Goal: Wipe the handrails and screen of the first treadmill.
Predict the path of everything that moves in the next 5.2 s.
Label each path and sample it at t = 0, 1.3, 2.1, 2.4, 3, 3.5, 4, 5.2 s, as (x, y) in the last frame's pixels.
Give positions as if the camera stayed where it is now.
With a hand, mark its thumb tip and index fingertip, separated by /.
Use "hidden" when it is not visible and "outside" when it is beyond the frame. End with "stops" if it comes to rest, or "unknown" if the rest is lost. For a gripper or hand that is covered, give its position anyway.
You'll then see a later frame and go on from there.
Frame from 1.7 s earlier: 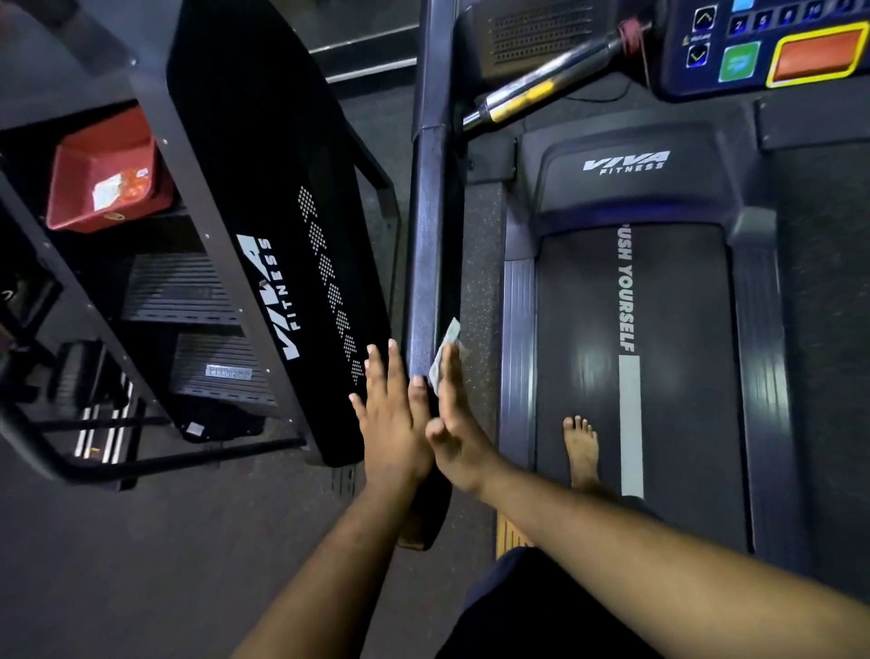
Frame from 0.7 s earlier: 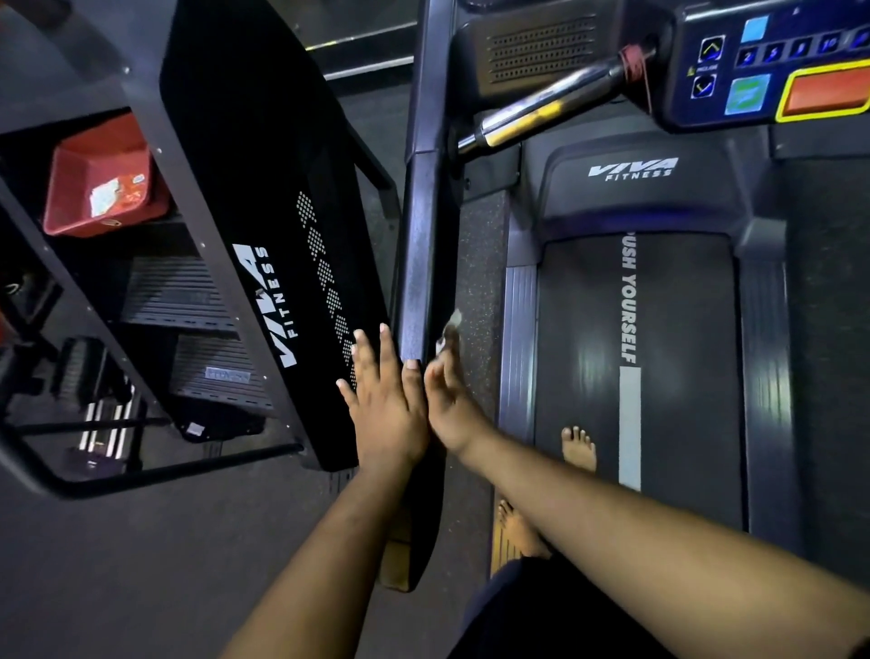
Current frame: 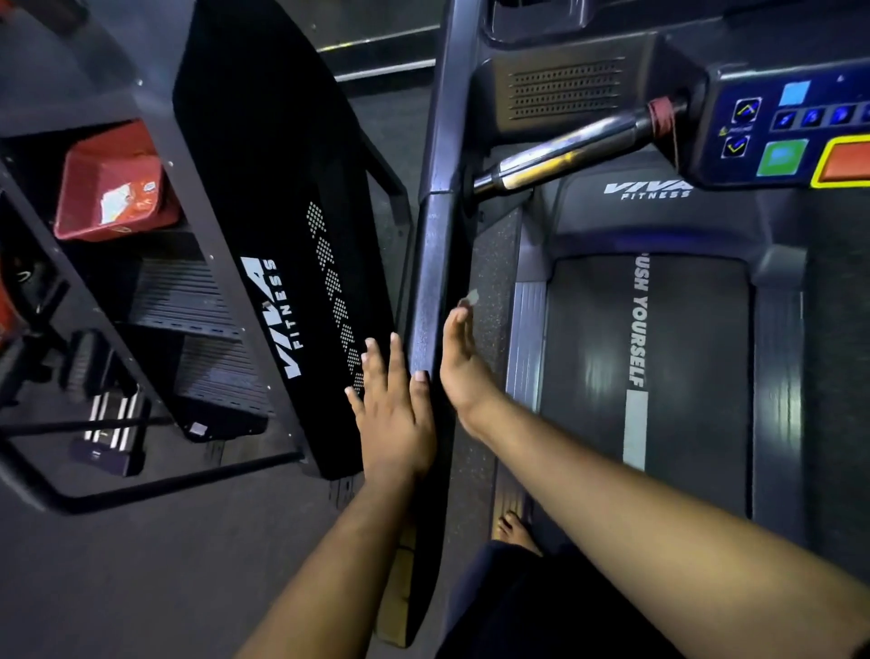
white cleaning wipe: (466, 304) (465, 234) (427, 249) (409, 391) (400, 591) (494, 505) (711, 367) outside
left hand: (414, 375)/(392, 336) (415, 374)/(391, 335) (405, 380)/(376, 343) (379, 494)/(352, 452) (360, 581)/(336, 537) (484, 536)/(466, 469) (705, 355)/(698, 349) outside
right hand: (449, 305)/(458, 301) (434, 232)/(467, 220) (407, 327)/(411, 258) (405, 510)/(395, 388) (436, 631)/(388, 619) (488, 495)/(491, 491) (737, 339)/(721, 343) outside

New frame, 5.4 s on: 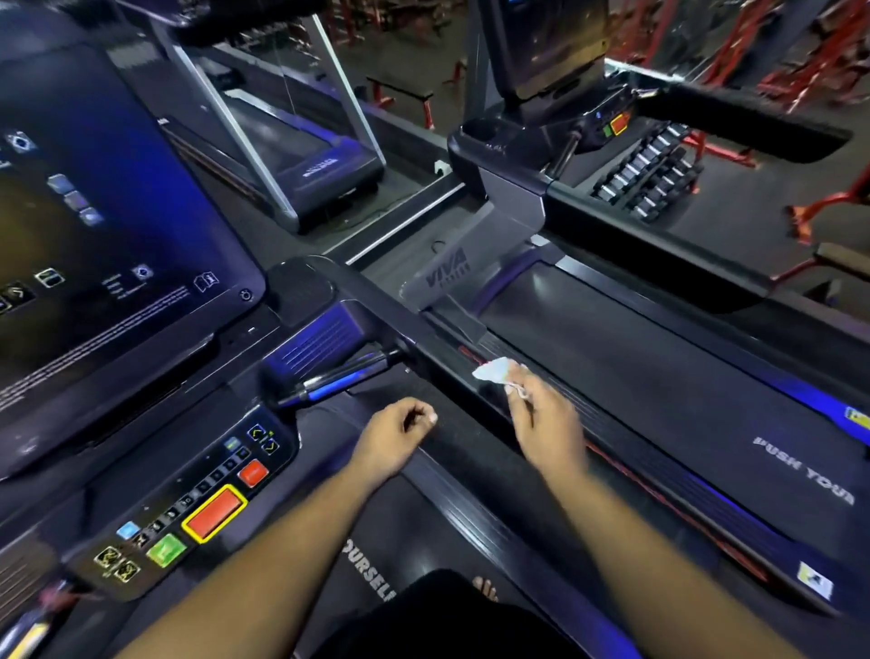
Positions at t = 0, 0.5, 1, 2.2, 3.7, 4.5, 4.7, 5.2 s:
white cleaning wipe: (500, 374) (450, 354) (433, 336) (515, 409) (590, 465) (444, 360) (431, 372) (435, 384)
left hand: (432, 419)/(431, 422) (427, 387)/(426, 347) (400, 381)/(413, 325) (455, 411)/(473, 352) (520, 476)/(543, 411) (371, 383)/(380, 335) (372, 391)/(379, 337) (378, 398)/(379, 338)
right hand: (512, 390)/(508, 378) (444, 421)/(454, 353) (418, 401)/(423, 336) (496, 453)/(519, 383) (564, 502)/(584, 433) (459, 405)/(436, 369) (454, 425)/(424, 386) (464, 446)/(435, 396)

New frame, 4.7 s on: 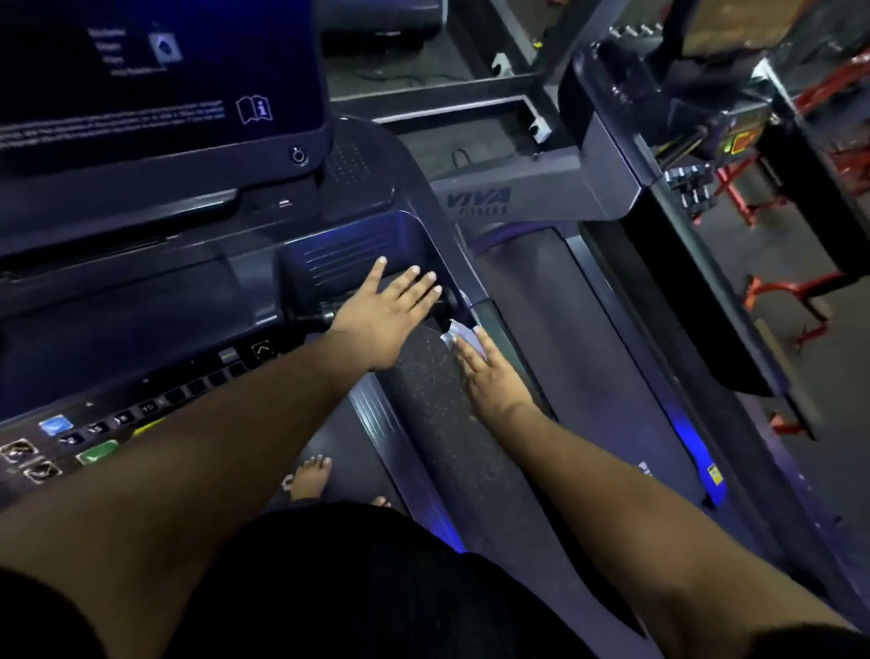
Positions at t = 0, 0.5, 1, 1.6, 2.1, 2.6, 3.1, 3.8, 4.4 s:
white cleaning wipe: (465, 340) (462, 352) (465, 356) (482, 397) (489, 384) (500, 422) (524, 431) (551, 409) (566, 486)
left hand: (399, 338)/(434, 282) (404, 348)/(434, 283) (404, 345)/(436, 287) (410, 357)/(437, 295) (426, 369)/(463, 315) (442, 390)/(471, 332) (469, 425)/(489, 360) (496, 470)/(495, 397) (518, 504)/(537, 432)
right hand: (467, 405)/(452, 352) (467, 429)/(456, 364) (477, 436)/(459, 370) (505, 475)/(477, 401) (501, 446)/(479, 393) (522, 470)/(497, 425) (529, 477)/(509, 434) (578, 435)/(556, 389) (559, 536)/(552, 491)

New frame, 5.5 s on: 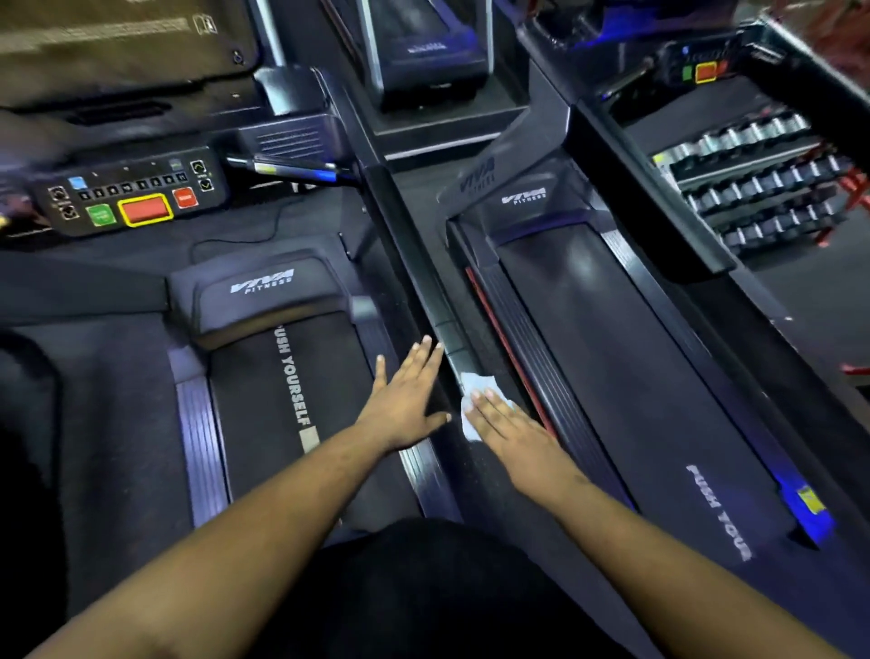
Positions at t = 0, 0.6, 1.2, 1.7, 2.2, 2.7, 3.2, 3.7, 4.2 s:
white cleaning wipe: (481, 402) (513, 386) (535, 361) (632, 405) (630, 427) (612, 427) (571, 433) (591, 401) (558, 403)
left hand: (450, 415)/(437, 341) (490, 376)/(490, 376) (518, 352)/(516, 339) (621, 389)/(622, 387) (626, 409)/(633, 420) (605, 419)/(607, 427) (559, 432)/(562, 420) (572, 407)/(578, 391) (549, 405)/(536, 386)
right hand: (515, 444)/(470, 404) (511, 376)/(515, 365) (524, 338)/(537, 355) (642, 376)/(611, 383) (634, 382)/(628, 402) (619, 393)/(604, 397) (583, 421)/(572, 409) (601, 376)/(604, 385) (545, 390)/(543, 392)

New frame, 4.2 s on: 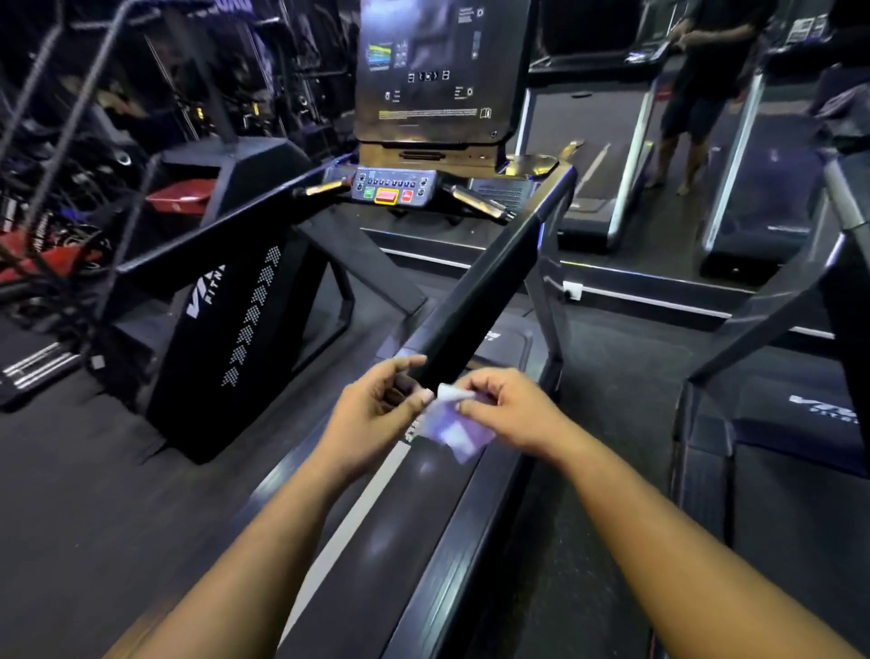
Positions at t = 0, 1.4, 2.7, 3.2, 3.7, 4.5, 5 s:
white cleaning wipe: (454, 423) (432, 377) (455, 336) (442, 322) (444, 343) (492, 315) (493, 281)
left hand: (428, 396)/(427, 363) (419, 333)/(413, 296) (430, 322)/(424, 289) (421, 318)/(413, 284) (421, 316)/(413, 284) (438, 328)/(440, 301) (442, 324)/(440, 297)
right hand: (458, 406)/(453, 404) (388, 409)/(440, 371) (408, 390)/(446, 335) (421, 356)/(427, 314) (415, 365)/(448, 337) (483, 298)/(497, 312) (469, 284)/(490, 278)

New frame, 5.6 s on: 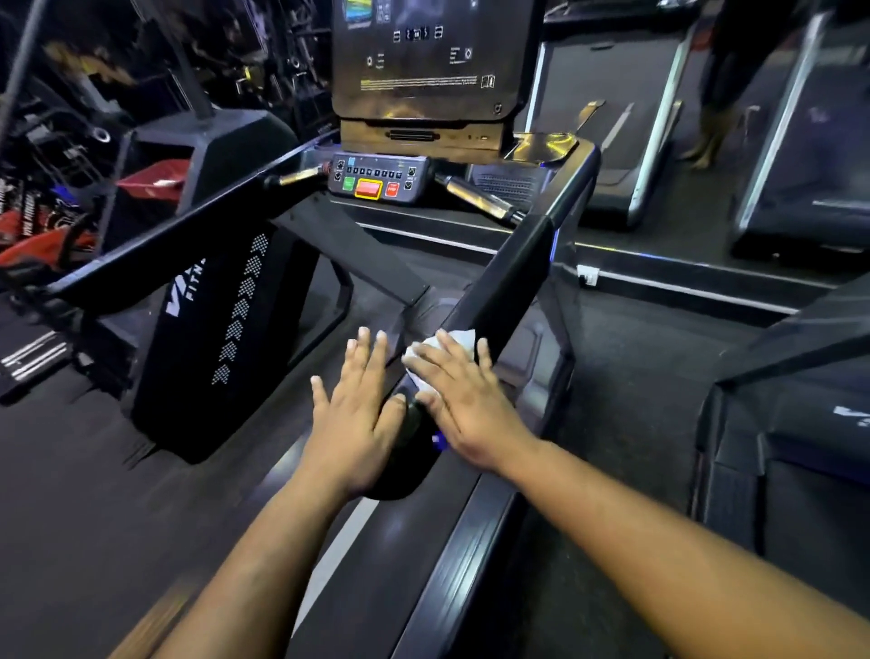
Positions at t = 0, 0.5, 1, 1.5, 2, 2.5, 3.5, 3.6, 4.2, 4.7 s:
white cleaning wipe: (439, 356) (467, 328) (504, 284) (532, 247) (531, 284) (520, 291) (500, 340) (516, 313) (540, 248) (542, 211)
left hand: (399, 397)/(383, 332) (442, 381)/(428, 321) (475, 364)/(448, 303) (477, 367)/(447, 301) (475, 363)/(445, 301) (476, 364)/(448, 301) (474, 350)/(448, 302) (473, 352)/(447, 302) (473, 352)/(444, 301) (473, 350)/(438, 301)
right hand: (421, 391)/(409, 358) (446, 364)/(440, 323) (476, 310)/(479, 277) (506, 256)/(526, 238) (515, 261)/(536, 279) (500, 295)/(521, 275) (473, 354)/(504, 317) (497, 308)/(521, 297) (521, 238)/(546, 239) (522, 223)/(526, 210)

